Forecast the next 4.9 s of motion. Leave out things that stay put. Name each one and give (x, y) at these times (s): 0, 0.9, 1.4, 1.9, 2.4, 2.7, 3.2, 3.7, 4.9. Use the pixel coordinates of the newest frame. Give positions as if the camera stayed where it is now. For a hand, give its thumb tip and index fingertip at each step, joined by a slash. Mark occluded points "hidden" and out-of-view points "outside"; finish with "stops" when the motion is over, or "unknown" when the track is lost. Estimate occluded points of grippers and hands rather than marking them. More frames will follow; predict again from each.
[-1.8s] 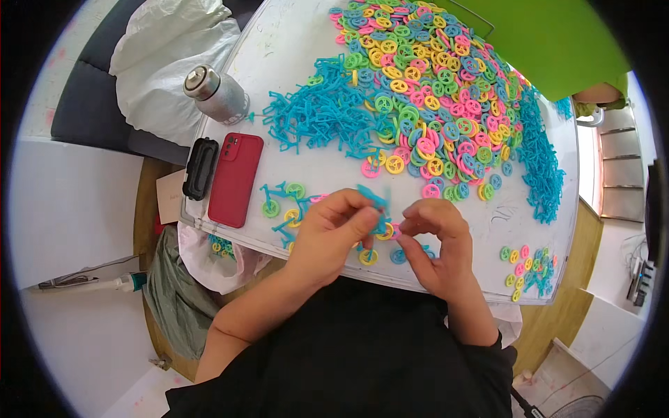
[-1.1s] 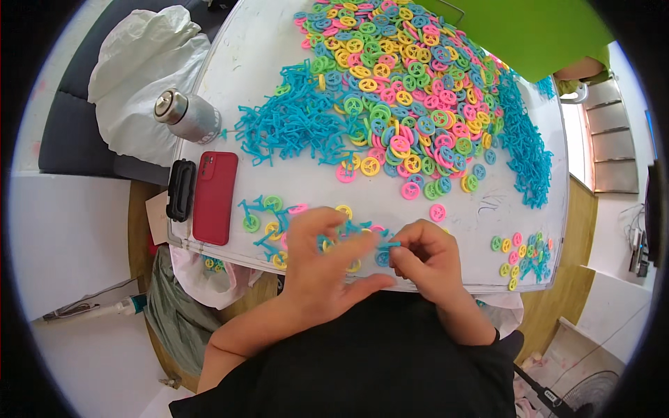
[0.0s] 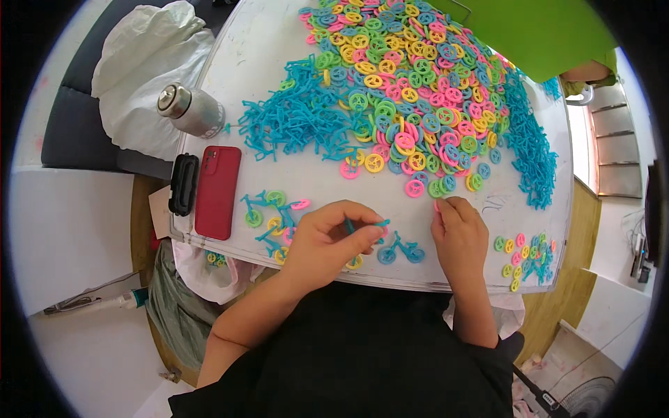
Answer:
blue toy bicycle frame: (366, 227) (381, 233) (380, 234) (387, 223) (376, 233) (371, 234) (378, 233) (376, 238) (373, 242)
pink toy wheel: (437, 207) (404, 226) (400, 226) (413, 217) (393, 241) (382, 255) (391, 248) (393, 246) hidden
pink toy wheel: (415, 188) (415, 188) (415, 188) (415, 188) (415, 188) (415, 188) (408, 225) (404, 229) (399, 237)
left hand: (373, 236)/(376, 223) (388, 241)/(384, 225) (388, 235)/(383, 227) (382, 226)/(381, 220) (366, 226)/(370, 216) (372, 236)/(376, 223) (375, 234)/(380, 221) (383, 239)/(382, 227) (379, 247)/(378, 233)
right hand: (437, 214)/(442, 202) (410, 225)/(408, 210) (402, 240)/(402, 207) (413, 227)/(407, 206) (400, 247)/(394, 227) (425, 193)/(426, 174) (408, 224)/(409, 216) (401, 225)/(404, 224) (396, 251)/(396, 220)

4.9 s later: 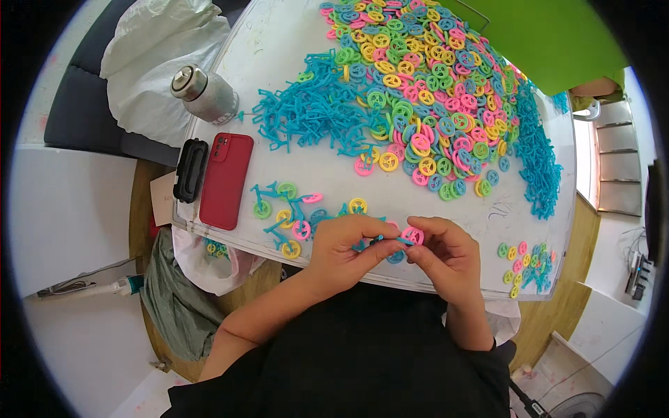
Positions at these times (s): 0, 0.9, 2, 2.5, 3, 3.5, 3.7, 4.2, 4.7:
blue toy bicycle frame: (385, 240) (380, 221) hidden hidden hidden hidden hidden hidden hidden
pink toy wheel: (412, 237) (400, 228) hidden hidden hidden hidden hidden hidden hidden
blue toy bicycle frame: hidden hidden (388, 206) (369, 246) (357, 229) (358, 219) (358, 219) (366, 212) (369, 217)
yellow toy wheel: (389, 161) (389, 161) (389, 161) (389, 161) (391, 171) (383, 173) (383, 183) (392, 211) (393, 212)
left hand: (390, 246)/(392, 231) (377, 219)/(376, 198) (379, 216)/(378, 210) (375, 254)/(380, 232) (361, 233)/(366, 221) (362, 221)/(365, 209) (362, 220)/(367, 210) (368, 218)/(372, 205) (373, 221)/(374, 211)
right hand: (408, 250)/(409, 220) (454, 208)/(458, 183) (402, 229)/(403, 205) (395, 241)/(390, 231) (397, 175)/(397, 160) (387, 187)/(386, 165) (385, 188)/(386, 170) (391, 211)/(388, 203) (396, 205)/(390, 208)

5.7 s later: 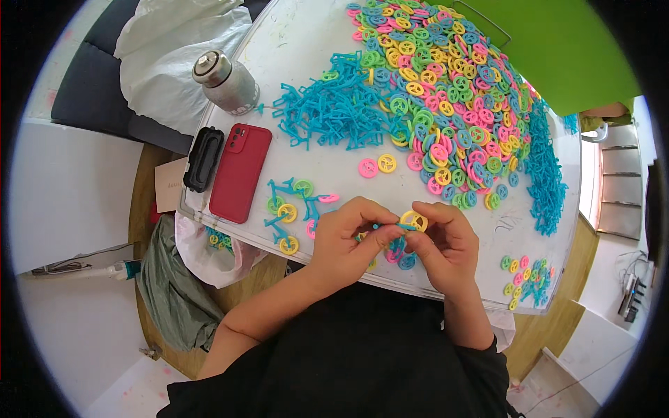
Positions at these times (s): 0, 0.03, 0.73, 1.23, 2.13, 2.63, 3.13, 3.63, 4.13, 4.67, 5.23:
blue toy bicycle frame: (391, 228) (391, 228) (374, 222) (389, 240) (366, 217) (400, 221) (379, 229) (394, 235) (373, 226) (373, 226) hidden
yellow toy wheel: (413, 222) (412, 222) (397, 212) (376, 246) (361, 240) (360, 237) (359, 235) (358, 237) (357, 240) (357, 240) hidden
yellow toy wheel: (387, 163) (387, 163) (387, 163) (387, 163) (399, 213) (413, 208) (402, 227) (402, 230) (398, 224) (395, 218) (395, 218)
pink toy wheel: (368, 167) (368, 167) (368, 167) (368, 167) (368, 167) (368, 167) (368, 167) (368, 167) (363, 174) (413, 204) (421, 221)
left hand: (394, 234)/(391, 223) (394, 234)/(391, 222) (382, 216)/(379, 212) (396, 243)/(393, 215) (371, 221)/(376, 205) (392, 228)/(398, 210) (389, 239)/(382, 215) (389, 240)/(390, 217) (324, 169)/(327, 149) (306, 133)/(311, 125) (386, 223)/(392, 202)
right hand: (412, 234)/(416, 205) (410, 235)/(415, 205) (406, 242)/(407, 216) (405, 245)/(401, 235) (400, 206)/(395, 200) (415, 204)/(411, 198) (408, 237)/(397, 211) (404, 236)/(395, 216) (367, 178)/(370, 163) (408, 206)/(412, 200) (414, 227)/(414, 215)

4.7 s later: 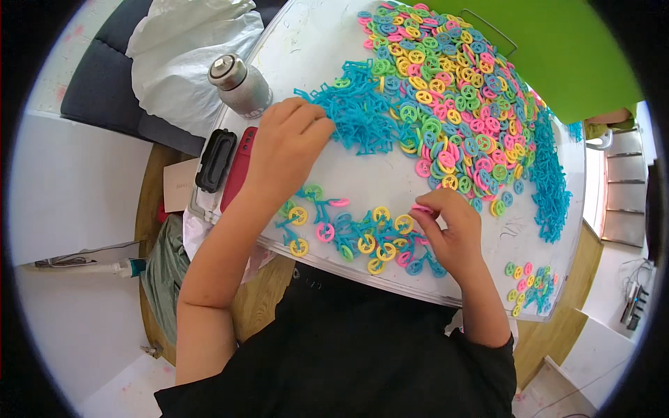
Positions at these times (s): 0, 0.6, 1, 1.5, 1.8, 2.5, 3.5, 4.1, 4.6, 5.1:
blue toy bicycle frame: hidden (400, 215) (403, 222) (400, 229) (396, 231) (401, 228) (407, 246) (375, 211) (378, 212) (405, 214)
pink toy wheel: (422, 209) (430, 225) (436, 226) (430, 222) (431, 223) (422, 231) (399, 269) (373, 235) (374, 236) hidden
pink toy wheel: (423, 168) (423, 168) (423, 168) (423, 168) (423, 168) (423, 168) (423, 168) (410, 188) (413, 192) (417, 209)
left hand: (320, 138)/(325, 131) (396, 228)/(403, 207) (409, 228)/(408, 221) (409, 235)/(408, 222) (408, 238)/(407, 225) (404, 237)/(401, 226) (407, 257)/(412, 230) (375, 215)/(376, 199) (382, 217)/(383, 200) (397, 225)/(400, 211)
right hand: (417, 212)/(422, 206) (422, 232)/(423, 219) (431, 231)/(427, 221) (432, 216)/(428, 216) (430, 221)/(430, 202) (417, 241)/(417, 212) (423, 252)/(421, 240) (413, 206)/(414, 187) (418, 201)/(415, 188) (419, 204)/(417, 205)

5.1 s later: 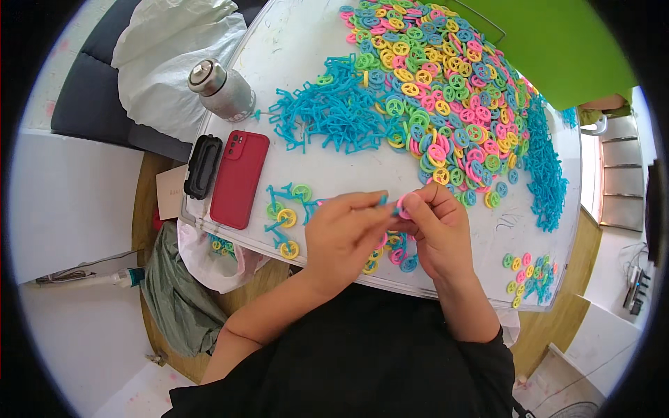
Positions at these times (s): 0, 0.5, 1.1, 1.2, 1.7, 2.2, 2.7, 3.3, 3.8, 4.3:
blue toy bicycle frame: (393, 211) (382, 225) (386, 229) (390, 233) (372, 231) (372, 231) (372, 231) (372, 231) hidden hidden
pink toy wheel: (406, 206) (403, 217) (402, 227) (403, 230) (391, 223) (391, 223) (391, 223) (391, 223) hidden hidden
blue toy bicycle frame: hidden hidden hidden hidden hidden hidden (330, 91) (378, 168) (404, 208) (402, 240)
pink toy wheel: hidden hidden hidden (434, 185) (434, 185) (425, 181) (420, 185) (432, 208) (420, 230) (444, 264)
left hand: (386, 223)/(387, 208) (391, 236)/(384, 206) (387, 240)/(382, 211) (388, 243)/(385, 216) (370, 218)/(366, 190) (345, 128)/(358, 121) (341, 98)/(347, 92) (363, 159)/(358, 155) (393, 219)/(363, 168) (401, 254)/(411, 227)
right hand: (408, 200)/(406, 201) (407, 220)/(403, 195) (404, 239)/(396, 214) (403, 241)/(396, 214) (440, 204)/(439, 186) (431, 201)/(433, 181) (426, 198)/(427, 182) (436, 210)/(438, 198) (426, 234)/(427, 225) (441, 267)/(445, 257)

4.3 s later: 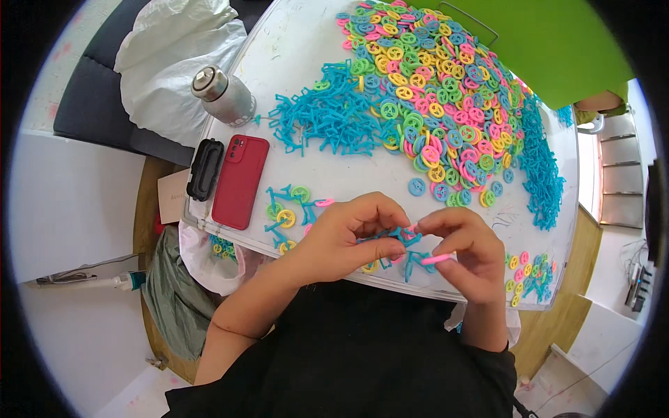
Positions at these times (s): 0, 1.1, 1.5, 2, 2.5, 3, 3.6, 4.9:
blue toy bicycle frame: (397, 237) (389, 227) (389, 231) (391, 230) (398, 225) (398, 231) (403, 242) (377, 216)
pink toy wheel: (437, 258) (416, 227) (412, 230) (411, 232) (419, 223) (410, 211) hidden (390, 236)
left hand: (396, 251)/(406, 225) (401, 241)/(394, 209) (398, 226)/(385, 215) (397, 222)/(381, 215) (402, 228)/(390, 220) (394, 218)/(386, 213) (399, 253)/(408, 223) (378, 216)/(381, 205)
right hand: (436, 262)/(439, 252) (416, 238)/(415, 209) (414, 244)/(406, 213) (413, 240)/(407, 216) (418, 234)/(415, 208) (399, 263)/(389, 254) (419, 243)/(416, 233) (432, 165)/(433, 150)

